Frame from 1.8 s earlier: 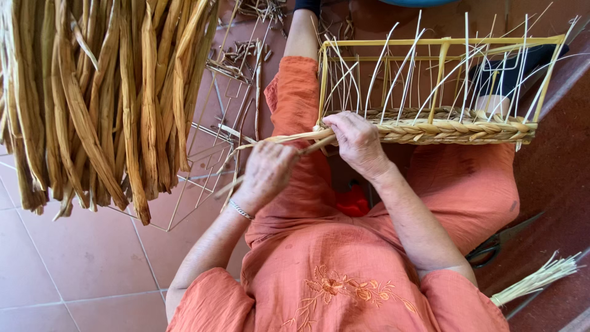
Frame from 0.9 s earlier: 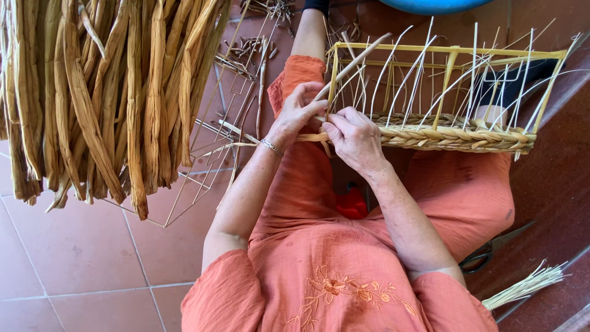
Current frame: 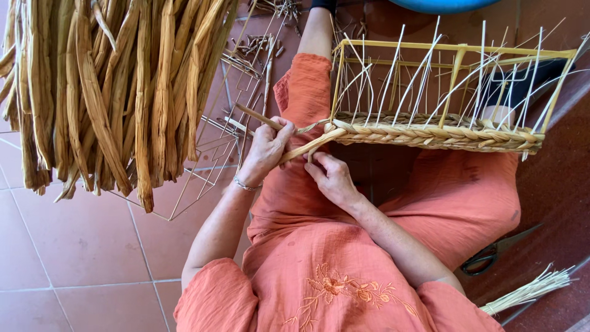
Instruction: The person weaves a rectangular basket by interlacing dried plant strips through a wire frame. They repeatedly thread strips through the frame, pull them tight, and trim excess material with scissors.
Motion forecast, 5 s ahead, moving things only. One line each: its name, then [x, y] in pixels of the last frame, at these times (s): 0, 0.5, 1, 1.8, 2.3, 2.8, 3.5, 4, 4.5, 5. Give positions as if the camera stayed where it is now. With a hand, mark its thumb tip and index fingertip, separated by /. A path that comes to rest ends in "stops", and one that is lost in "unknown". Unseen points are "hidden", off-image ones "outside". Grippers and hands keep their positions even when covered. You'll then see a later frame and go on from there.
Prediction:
rectangular wire-frame basket with woven rim: [444, 97] [443, 96] [442, 98] [440, 92] [437, 94] [439, 94] [437, 93] [444, 100] [424, 93] [440, 103]
long pale dried plant strip: hidden hidden hidden [464, 130] [461, 116] [457, 103] [191, 125] [207, 163] [227, 166] [211, 182]
left hand: [291, 124]/[291, 131] [297, 143]/[294, 142] [301, 126]/[302, 122] [322, 133]/[320, 128] [317, 132]/[314, 133] [320, 133]/[320, 117] [302, 153]/[302, 144] [320, 136]/[316, 136] [306, 118]/[301, 122] [301, 132]/[296, 131]
right hand: [307, 167]/[307, 157] [301, 169]/[299, 139] [341, 144]/[344, 127] [363, 113]/[360, 109] [357, 126]/[357, 122] [345, 129]/[349, 116] [322, 159]/[313, 137] [362, 193]/[363, 185] [455, 264]/[457, 265] [463, 246]/[481, 251]

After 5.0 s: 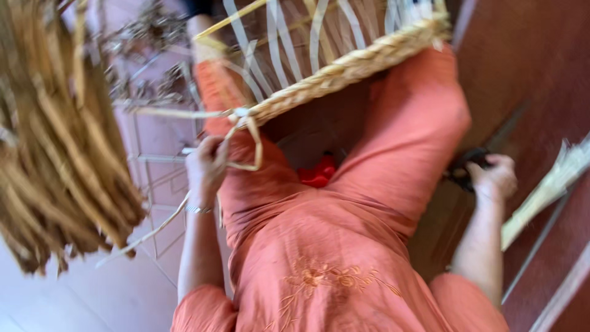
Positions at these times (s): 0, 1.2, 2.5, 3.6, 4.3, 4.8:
rectangular wire-frame basket with woven rim: [323, 46] [282, 46] [287, 42] [287, 42] [281, 40] [291, 39]
black-handled scissors: [479, 159] [263, 172] [367, 146] [375, 174] stops
long pale dried plant strip: [161, 226] [168, 212] [201, 150] [298, 188] [305, 172] [310, 144]
left hand: [225, 142]/[223, 143] [218, 149]/[215, 150] [201, 151]/[202, 149] [241, 151]/[232, 134] [231, 140]/[220, 129] [243, 136]/[223, 125]
right hand: [467, 163]/[490, 159] [289, 174]/[286, 172] [375, 148]/[370, 137] [267, 135]/[259, 125] [240, 128]/[246, 130] [244, 114]/[257, 111]

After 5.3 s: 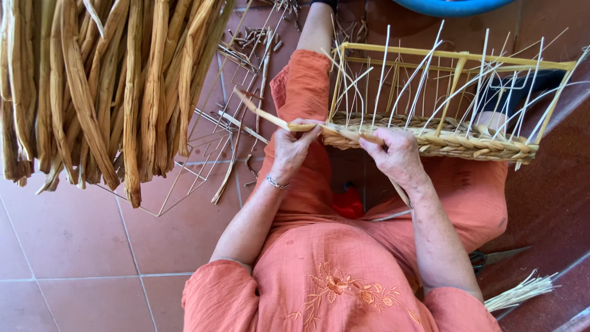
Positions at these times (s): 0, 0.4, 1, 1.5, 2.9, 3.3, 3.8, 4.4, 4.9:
long pale dried plant strip: [402, 194] [411, 181] [364, 98] [415, 158] [438, 124] [471, 114] [483, 109] [482, 105] [481, 102]
left hand: [320, 128]/[322, 122] [327, 114]/[320, 111] [331, 110]/[338, 116] [334, 114]/[329, 98] [276, 112]/[273, 114] [291, 180]/[293, 175] [348, 156]/[343, 153] [349, 118]/[343, 116] [344, 148]/[346, 132]
right hand: [362, 140]/[375, 145] [346, 155]/[358, 157] [347, 107]/[352, 87] [428, 140]/[415, 140] [359, 121]/[365, 117] [348, 126]/[354, 125] [360, 144]/[356, 131] [365, 148]/[367, 141] [357, 131]/[360, 128]

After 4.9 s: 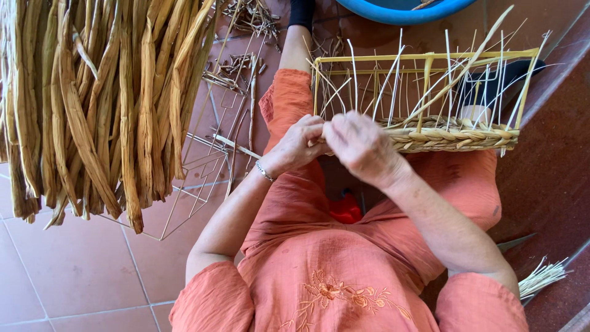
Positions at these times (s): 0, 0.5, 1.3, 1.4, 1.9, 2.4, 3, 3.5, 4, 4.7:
long pale dried plant strip: [444, 90] [446, 92] [454, 153] [463, 140] [445, 159] [451, 161] [483, 111] [459, 128] [443, 140] [444, 171]
left hand: [330, 151]/[329, 135] [328, 134]/[329, 127] [333, 124]/[328, 118] [335, 124]/[331, 118] [334, 126]/[331, 120] [337, 124]/[330, 119] [350, 145]/[353, 126] [352, 143]/[339, 137] [342, 137]/[339, 133] [353, 134]/[351, 132]
right hand: [335, 132]/[337, 130] [350, 137]/[356, 126] [379, 150]/[388, 149] [379, 152]/[392, 142] [355, 160]/[350, 141] [377, 146]/[381, 143] [371, 133]/[373, 131] [371, 129]/[379, 134] [355, 137]/[372, 140] [363, 164]/[374, 157]

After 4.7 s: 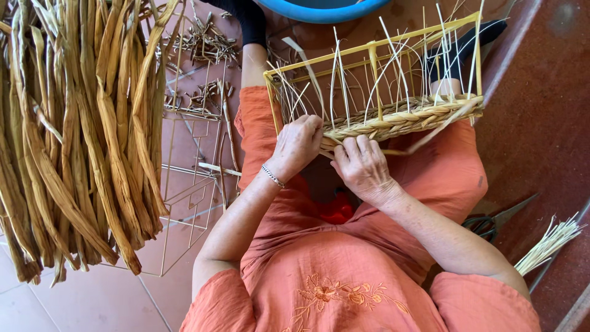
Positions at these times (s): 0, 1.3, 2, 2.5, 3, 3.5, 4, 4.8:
long pale dried plant strip: [417, 148] [388, 170] hidden hidden hidden [438, 114] [441, 131] [446, 160]
left hand: [321, 130]/[319, 129] [331, 139]/[329, 128] [328, 124]/[323, 104] [327, 128]/[335, 116] [339, 130]/[336, 125] [329, 132]/[326, 129] [329, 126]/[322, 95] [347, 139]/[341, 135]
right hand: [335, 158]/[341, 149] [343, 129]/[344, 130] [353, 133]/[365, 134] [354, 148]/[352, 136] [356, 122]/[358, 122] [348, 129]/[364, 124] [396, 141]/[406, 132] [353, 124]/[361, 124]

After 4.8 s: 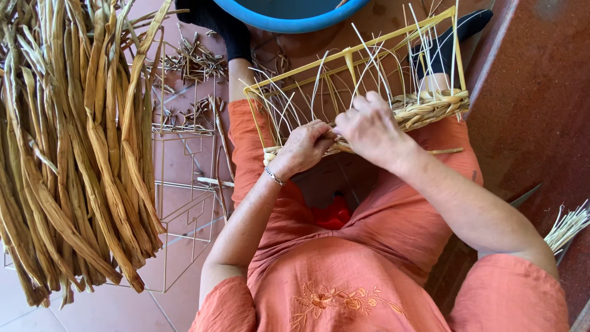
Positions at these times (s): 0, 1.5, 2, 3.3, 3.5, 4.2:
rectangular wire-frame basket with woven rim: [358, 86] [355, 86] [351, 92] [324, 87] stops
long pale dried plant strip: [438, 151] [394, 156] [358, 175] [374, 169] stops
long tan dried plant strip: hidden hidden hidden [310, 136] [305, 148] [298, 186]
left hand: [335, 142]/[329, 138] [269, 154]/[257, 136] [247, 146]/[236, 130] [334, 172]/[331, 171] [367, 194]/[365, 185] [400, 201]/[405, 195]
right hand: [339, 125]/[347, 125] [449, 91]/[461, 76] [431, 126]/[443, 126] [380, 185]/[384, 169] [402, 196]/[405, 183] [421, 197]/[434, 182]

